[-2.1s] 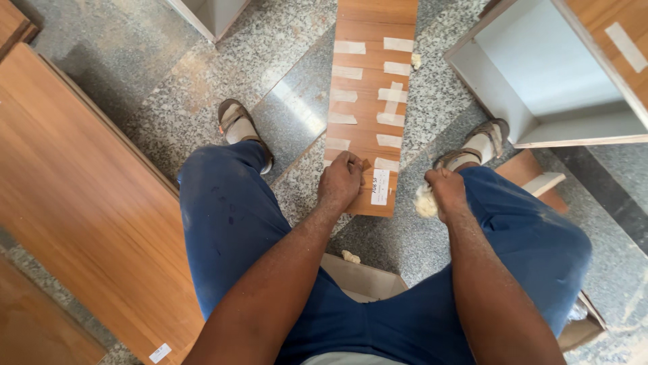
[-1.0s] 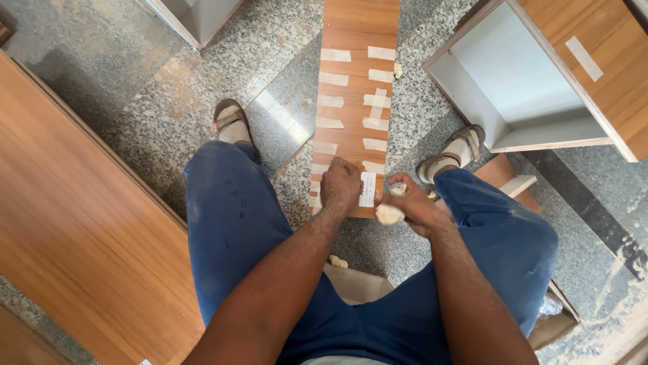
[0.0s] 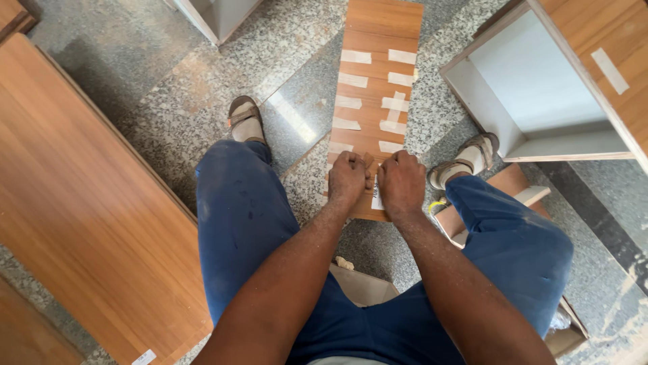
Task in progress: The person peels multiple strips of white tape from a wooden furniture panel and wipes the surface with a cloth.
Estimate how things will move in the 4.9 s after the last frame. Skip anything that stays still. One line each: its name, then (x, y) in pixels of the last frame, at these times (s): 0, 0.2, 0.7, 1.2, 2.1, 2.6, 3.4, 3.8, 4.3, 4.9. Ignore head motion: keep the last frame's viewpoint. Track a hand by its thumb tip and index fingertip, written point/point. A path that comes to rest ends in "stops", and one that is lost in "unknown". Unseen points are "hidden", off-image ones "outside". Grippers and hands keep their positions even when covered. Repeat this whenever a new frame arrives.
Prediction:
crumpled white wad: hidden hidden hidden (402, 188) (410, 180) (415, 185) hidden hidden hidden (410, 186)
small brown scraper chip: (369, 160) (368, 159) (373, 160) (372, 159) (375, 145) (377, 141) (376, 139) (376, 137) (377, 134) (375, 132)
left hand: (363, 160)/(362, 162) (362, 161)/(362, 162) (367, 159)/(365, 165) (367, 158)/(366, 164) (372, 144)/(367, 147) (378, 138)/(369, 142) (373, 137)/(374, 139) (370, 131)/(370, 135) stops
right hand: (380, 169)/(387, 166) (402, 167)/(407, 168) (392, 169)/(402, 168) (406, 170)/(411, 174) (420, 160)/(412, 149) (410, 146)/(407, 144) (401, 154)/(408, 140) (391, 154)/(392, 146) (463, 134)/(463, 135) (412, 160)/(420, 169)

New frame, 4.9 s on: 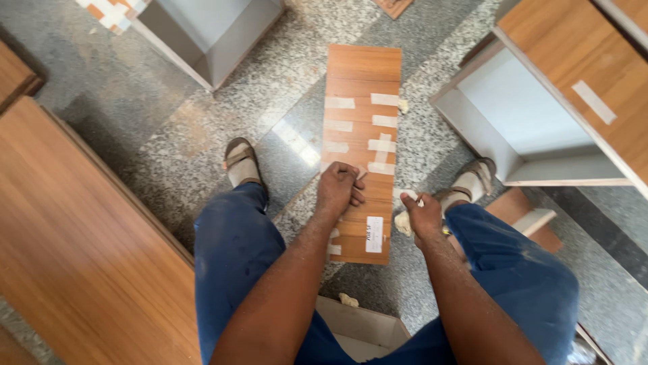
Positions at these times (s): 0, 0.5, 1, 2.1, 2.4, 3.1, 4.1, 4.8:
crumpled white wad: (403, 222) (407, 216) (416, 210) hidden hidden hidden hidden hidden
small brown scraper chip: (361, 173) (364, 168) (364, 165) (363, 167) (364, 168) (364, 161) (365, 155) (358, 146)
white tape strip: (381, 168) (381, 168) (381, 168) (402, 176) (406, 177) hidden hidden hidden
left hand: (353, 171)/(355, 173) (362, 170)/(358, 170) (361, 165)/(361, 164) (358, 165)/(357, 166) (359, 165)/(358, 167) (362, 162)/(361, 165) (364, 155)/(360, 160) (357, 147)/(355, 149)
right hand: (403, 196)/(412, 204) (413, 194)/(412, 194) (409, 177)/(419, 188) (412, 187)/(414, 179) (417, 186)/(421, 176) (395, 218)/(401, 215) (412, 162)/(406, 157) (375, 154)/(382, 150)

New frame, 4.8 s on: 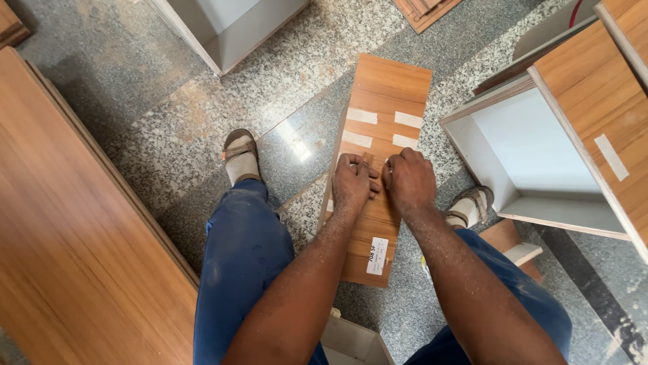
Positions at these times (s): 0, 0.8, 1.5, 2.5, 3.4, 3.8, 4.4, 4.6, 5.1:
crumpled white wad: hidden (414, 199) (416, 200) (412, 181) (427, 179) hidden hidden hidden hidden
small brown scraper chip: (367, 159) (369, 160) (367, 159) (382, 135) (378, 137) (378, 131) (386, 117) (382, 120) (372, 122)
white tape strip: (405, 142) (405, 142) (405, 142) (405, 142) (428, 153) hidden hidden hidden hidden
left hand: (366, 161)/(363, 161) (365, 163)/(364, 163) (365, 163)/(363, 163) (377, 134)/(378, 137) (372, 135)/(371, 140) (378, 133)/(373, 139) (385, 112)/(381, 120) (381, 123)/(377, 129) (367, 123)/(366, 126)
right hand: (384, 171)/(391, 167) (433, 162)/(429, 167) (421, 176)/(420, 176) (425, 159)/(417, 158) (436, 159)/(436, 159) (397, 174)/(396, 177) (417, 166)/(409, 168) (428, 141)/(425, 155) (396, 123)/(403, 119)

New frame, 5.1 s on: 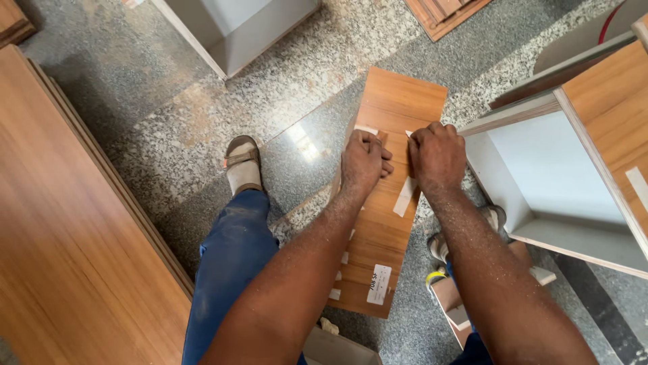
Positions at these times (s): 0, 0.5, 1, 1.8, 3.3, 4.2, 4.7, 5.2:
crumpled white wad: hidden (440, 178) (437, 212) (429, 282) (370, 307) (362, 287) (388, 295) (360, 301)
white tape strip: (409, 134) (441, 153) hidden hidden hidden hidden hidden hidden
left hand: (376, 139)/(374, 142) (376, 140)/(374, 143) (374, 140)/(373, 143) (331, 240)/(332, 230) (303, 239)/(296, 240) (324, 195)/(323, 197) (321, 240)/(321, 222) (332, 256)/(320, 252)
right hand: (407, 141)/(415, 137) (454, 160)/(455, 164) (417, 174)/(422, 177) (445, 249)/(432, 261) (364, 281)/(368, 282) (353, 263)/(366, 245) (399, 277)/(399, 256) (364, 277)/(362, 281)

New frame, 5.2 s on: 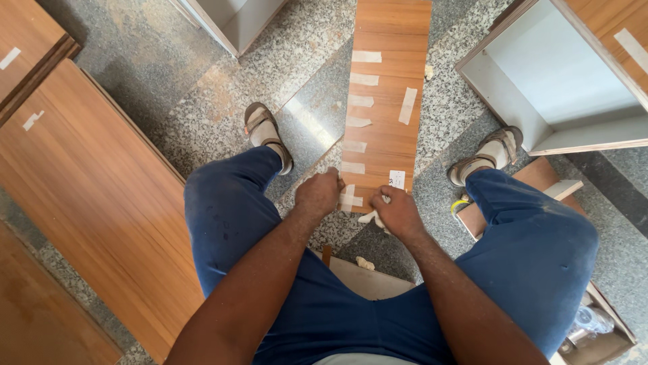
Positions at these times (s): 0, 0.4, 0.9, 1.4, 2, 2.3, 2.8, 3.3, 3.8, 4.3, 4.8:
crumpled white wad: (374, 218) (357, 215) (348, 244) hidden hidden hidden (364, 264) (366, 225) (350, 217) (355, 228) (319, 239)
small brown scraper chip: hidden hidden (335, 167) (343, 175) (347, 182) hidden hidden hidden hidden (342, 147) (341, 147)
white tape strip: (348, 198) (349, 204) (341, 213) (345, 217) (345, 217) hidden hidden hidden hidden hidden hidden
left hand: (343, 183)/(333, 184) (347, 194)/(346, 195) (339, 165)/(331, 172) (345, 174)/(336, 180) (350, 179)/(340, 182) (357, 192)/(349, 189) (361, 191)/(355, 187) (352, 183)/(347, 185) (346, 147)/(340, 152) stops
right hand: (373, 195)/(373, 202) (357, 199)/(360, 198) (345, 225)/(349, 221) (349, 236)/(355, 238) (352, 239)/(350, 226) (348, 253)/(357, 251) (349, 246)/(352, 247) (360, 211)/(370, 205) (353, 203)/(357, 205) (352, 208)/(356, 213) (320, 207)/(318, 212)

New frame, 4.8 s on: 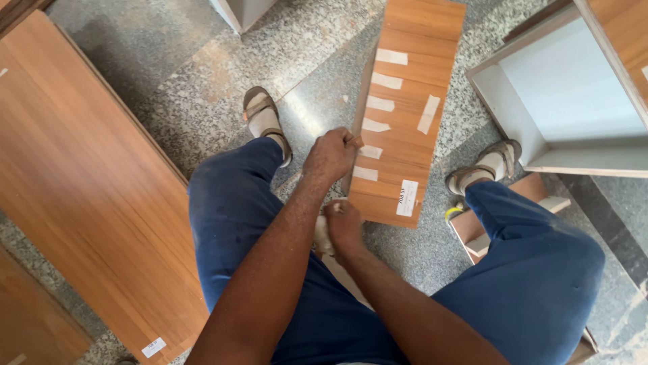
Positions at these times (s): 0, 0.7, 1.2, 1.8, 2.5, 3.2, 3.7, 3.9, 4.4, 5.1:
crumpled white wad: (322, 237) hidden hidden (389, 237) hidden hidden hidden (328, 216) (372, 226) (390, 223)
white tape strip: (366, 173) (366, 173) (366, 173) (366, 173) (362, 170) (343, 172) hidden hidden hidden hidden
white tape strip: (376, 125) (376, 125) (376, 125) (376, 125) (376, 125) (376, 125) (376, 125) (376, 125) (376, 124) (364, 119)
left hand: (360, 141)/(351, 147) (367, 147)/(359, 151) (372, 159)/(372, 159) (376, 164)/(377, 164) (366, 137)/(365, 133) (355, 129)/(356, 120) (353, 129)/(356, 124) (357, 133)/(359, 127) (368, 131)/(365, 119) (351, 112)/(347, 114)
right hand: (326, 204)/(322, 209) (308, 238)/(315, 238) (348, 261)/(341, 245) (374, 205)/(383, 213) (370, 172)/(377, 169) (301, 199)/(315, 169) (310, 169)/(320, 166) (310, 176)/(316, 175) (367, 205)/(369, 197) (388, 190)/(383, 198)

